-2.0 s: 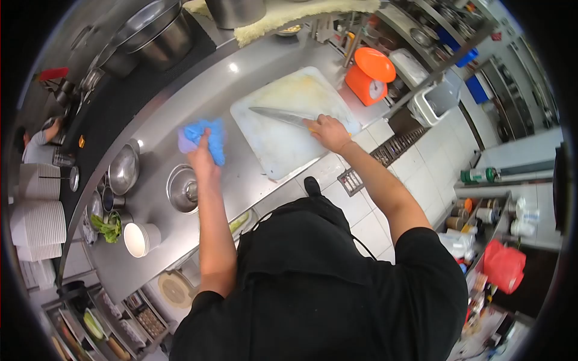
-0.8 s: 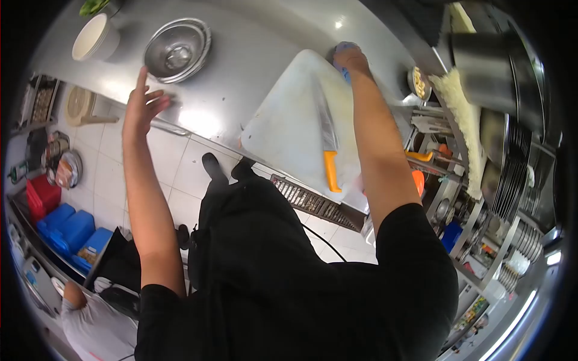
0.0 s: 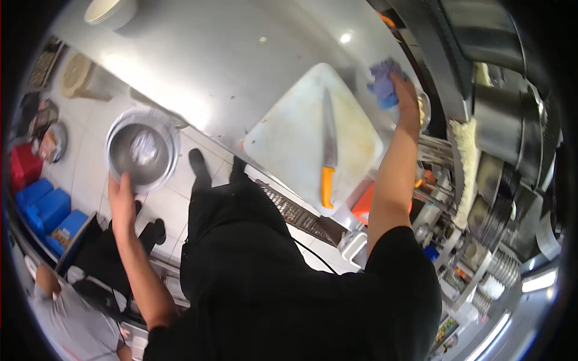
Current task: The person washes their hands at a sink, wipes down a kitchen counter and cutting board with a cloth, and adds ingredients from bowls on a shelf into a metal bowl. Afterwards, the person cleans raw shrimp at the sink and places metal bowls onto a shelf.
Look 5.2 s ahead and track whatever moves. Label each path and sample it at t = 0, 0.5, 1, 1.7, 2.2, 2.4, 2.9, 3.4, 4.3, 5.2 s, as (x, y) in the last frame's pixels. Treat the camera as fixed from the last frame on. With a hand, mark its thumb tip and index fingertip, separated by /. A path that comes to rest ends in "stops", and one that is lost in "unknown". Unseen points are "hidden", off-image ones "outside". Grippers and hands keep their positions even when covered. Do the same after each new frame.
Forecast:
blue and purple cloth: (386, 83) (362, 58) (241, 104) (211, 133) (359, 75) (372, 58) (229, 104) (171, 81) outside (196, 127)
stack of small metal bowls: (143, 149) (197, 173) (210, 166) (196, 174) (125, 155) (107, 157) (71, 163) (93, 152) (40, 103) hidden
left hand: (125, 172)/(128, 163) (184, 189)/(183, 183) (200, 177)/(197, 179) (186, 176)/(183, 173) (118, 170)/(121, 161) (105, 179)/(109, 172) (76, 185)/(80, 171) (93, 165)/(92, 155) (43, 135)/(45, 132) unknown
right hand: (389, 71)/(391, 72) (353, 47)/(364, 41) (233, 125)/(216, 106) (194, 155)/(188, 137) (357, 52)/(361, 53) (357, 33)/(373, 39) (205, 126)/(196, 107) (149, 87)/(158, 72) unknown

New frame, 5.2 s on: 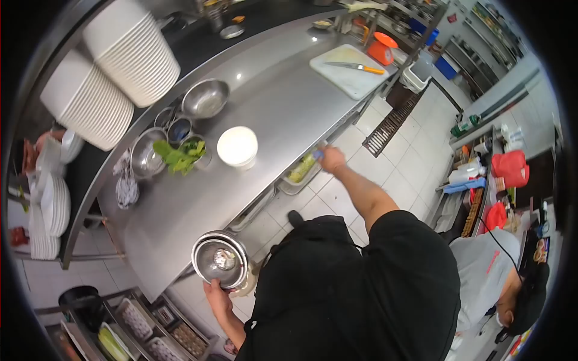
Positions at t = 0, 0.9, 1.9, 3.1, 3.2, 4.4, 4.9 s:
blue and purple cloth: (320, 153) (304, 97) (304, 97) (304, 97) (304, 97) hidden hidden
stack of small metal bowls: (220, 260) (284, 102) (330, 35) (390, 7) (390, 7) hidden hidden
left hand: (216, 278)/(213, 269) (285, 116)/(281, 117) (331, 33)/(329, 36) (415, 10)/(414, 10) outside unknown
right hand: (320, 159)/(320, 150) (379, 172)/(378, 169) (430, 196)/(430, 197) (423, 31)/(419, 29) (424, 30)/(420, 30) unknown

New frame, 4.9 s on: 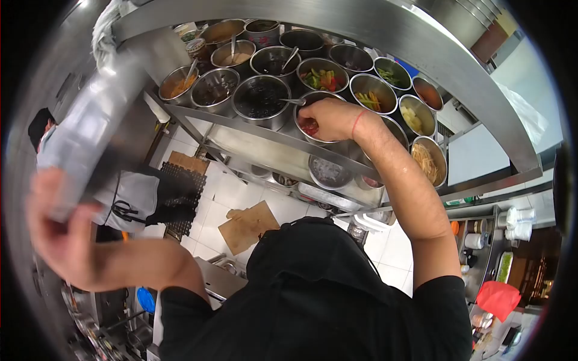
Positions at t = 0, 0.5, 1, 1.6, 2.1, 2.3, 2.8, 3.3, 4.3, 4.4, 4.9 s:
metal mixing bowl: (98, 135) (282, 184) (289, 178) (219, 168) (161, 147) (162, 141) (161, 133) (165, 129) stops
handful of chopped red chili: hidden (318, 114) (293, 178) (229, 180) (165, 154) (166, 149) (166, 140) (172, 136) (172, 136) (173, 136) hidden
metal spoon: (191, 72) (191, 72) (191, 72) (191, 72) (184, 78) (182, 81) (174, 88) (167, 96) (180, 78) (169, 88) (177, 81)
left hand: (95, 210)/(65, 179) (261, 221)/(264, 212) (272, 213)/(276, 204) (221, 205)/(219, 196) (173, 173)/(165, 168) (173, 166)/(166, 162) (172, 156)/(163, 153) (175, 154)/(166, 150) stops
right hand: (315, 130)/(307, 126) (319, 124)/(314, 120) (299, 177)/(288, 170) (226, 160)/(213, 162) (186, 77)/(186, 77) (181, 68)/(181, 68) (188, 80)/(190, 81) (175, 81)/(173, 83) (184, 71)/(182, 74) (177, 77)/(176, 79) (193, 70)/(192, 70)

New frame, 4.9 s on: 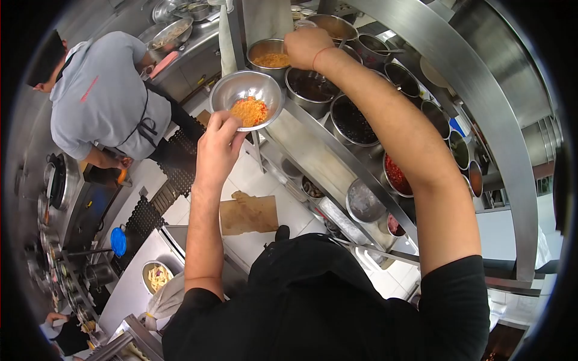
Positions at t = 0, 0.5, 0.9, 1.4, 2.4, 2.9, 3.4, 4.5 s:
metal spoon: (275, 52) (284, 49) (272, 44) (281, 55) (277, 58) (265, 66) hidden (286, 50)
right hand: (298, 51)/(294, 50) (291, 46)/(287, 47) (288, 43)/(284, 40) (289, 51)/(288, 53) (288, 55)/(283, 57) (286, 51)/(281, 50) (289, 58)/(286, 56) (295, 44)/(292, 40)

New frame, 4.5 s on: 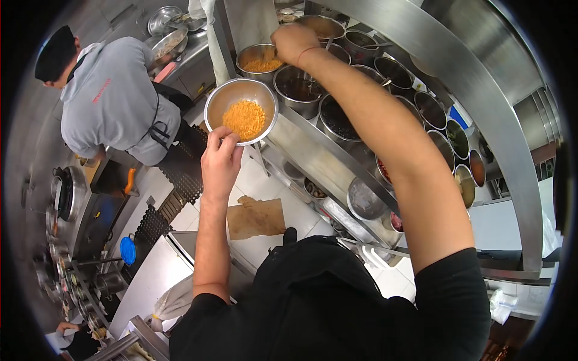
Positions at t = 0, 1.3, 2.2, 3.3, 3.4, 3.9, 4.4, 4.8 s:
metal mixing bowl: (241, 112) (261, 96) (274, 74) (279, 77) (282, 74) (305, 73) (275, 77) (286, 73)
metal spoon: (328, 44) hidden (330, 49) (325, 60) (326, 57) (319, 37) (321, 58) (330, 38)
left hand: (238, 147)/(236, 138) (244, 138)/(244, 126) (260, 111)/(256, 98) (263, 111)/(262, 99) (267, 109)/(265, 97) (286, 102)/(283, 89) (254, 118)/(256, 103) (270, 108)/(268, 93)
right hand: (282, 48)/(279, 43) (324, 35)/(323, 30) (349, 44)/(343, 44) (331, 57)/(330, 58) (336, 47)/(334, 48) (334, 17)/(328, 13) (328, 52)/(328, 51) (355, 20)/(351, 18)

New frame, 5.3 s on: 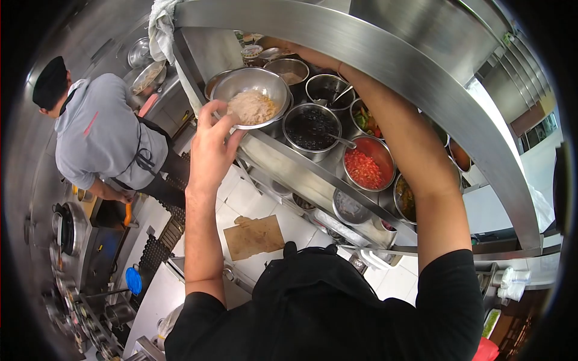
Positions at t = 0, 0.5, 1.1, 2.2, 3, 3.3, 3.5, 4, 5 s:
metal mixing bowl: (250, 97) (241, 100) (259, 95) (252, 96) (261, 88) (283, 85) (293, 87) (294, 86) (270, 85)
metal spoon: (273, 53) (287, 75) (268, 67) (309, 69) stops
metal spoon: (343, 93) (343, 93) (343, 93) (345, 101) (352, 83) (336, 79) (318, 75) (327, 70) (353, 91)
left hand: (240, 133)/(237, 121) (231, 135)/(228, 124) (247, 126)/(243, 115) (240, 127)/(235, 117) (250, 119)/(248, 108) (270, 117)/(267, 105) (282, 117)/(277, 106) (279, 118)/(276, 106) (258, 116)/(256, 105)
right hand: (283, 32)/(278, 29) (293, 72)/(292, 73) (287, 41)/(283, 39) (350, 71)/(347, 68) (358, 71)/(351, 71) (348, 56)/(341, 53) (324, 66)/(320, 61) (339, 68)/(335, 61) (357, 70)/(350, 69)

